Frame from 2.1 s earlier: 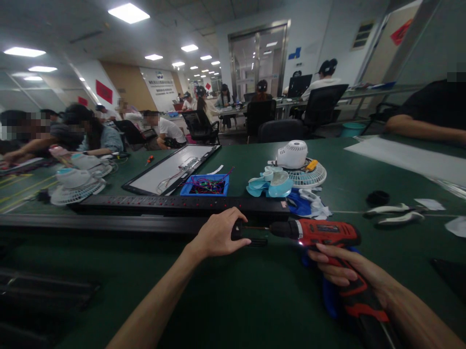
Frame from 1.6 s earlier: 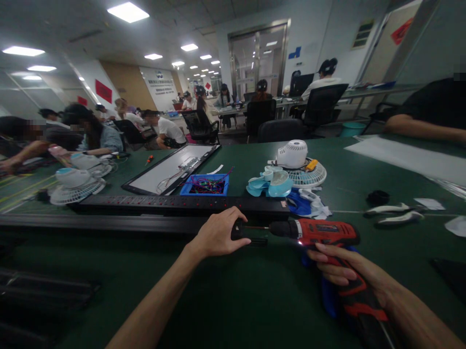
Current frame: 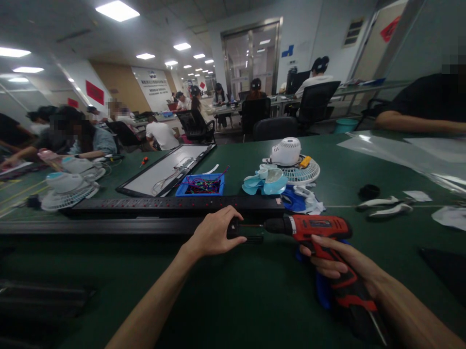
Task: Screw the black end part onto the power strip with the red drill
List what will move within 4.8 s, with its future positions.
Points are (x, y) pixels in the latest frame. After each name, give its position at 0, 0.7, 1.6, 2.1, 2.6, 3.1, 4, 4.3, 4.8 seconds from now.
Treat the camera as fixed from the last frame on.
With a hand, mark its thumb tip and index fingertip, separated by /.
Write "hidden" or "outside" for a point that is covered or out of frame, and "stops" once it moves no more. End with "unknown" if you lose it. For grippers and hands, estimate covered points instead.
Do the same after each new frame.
right hand: (309, 235)/(307, 253) (310, 236)/(303, 252) (310, 237)/(309, 254) (309, 236)/(312, 249) (312, 240)/(312, 252) (308, 240)/(317, 255) stops

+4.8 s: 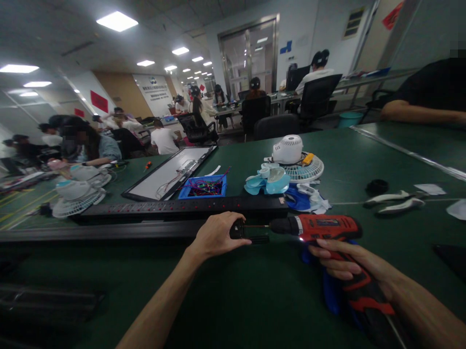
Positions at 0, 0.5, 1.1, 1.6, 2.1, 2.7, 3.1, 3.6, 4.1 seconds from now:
left hand: (250, 243)/(245, 221) (252, 244)/(247, 221) (250, 243)/(247, 222) (252, 243)/(248, 220) (250, 240)/(245, 224) (250, 240)/(248, 211) stops
right hand: (317, 240)/(326, 255) (319, 239)/(318, 254) (316, 243)/(302, 239) (315, 242)/(300, 237) (316, 243)/(303, 239) (317, 238)/(324, 255) stops

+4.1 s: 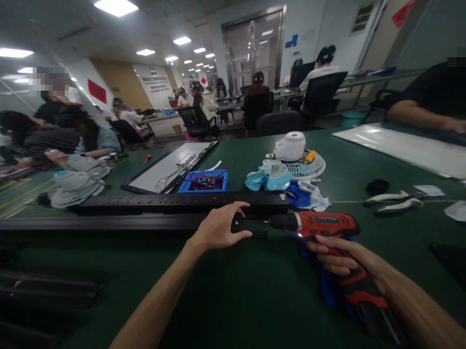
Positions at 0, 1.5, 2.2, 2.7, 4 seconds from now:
left hand: (250, 234)/(250, 206) (250, 235)/(250, 206) (251, 235)/(249, 206) (248, 237)/(242, 216) (249, 237)/(243, 216)
right hand: (316, 235)/(325, 251) (317, 229)/(305, 246) (315, 228)/(311, 250) (315, 236)/(308, 246) (313, 236)/(325, 250)

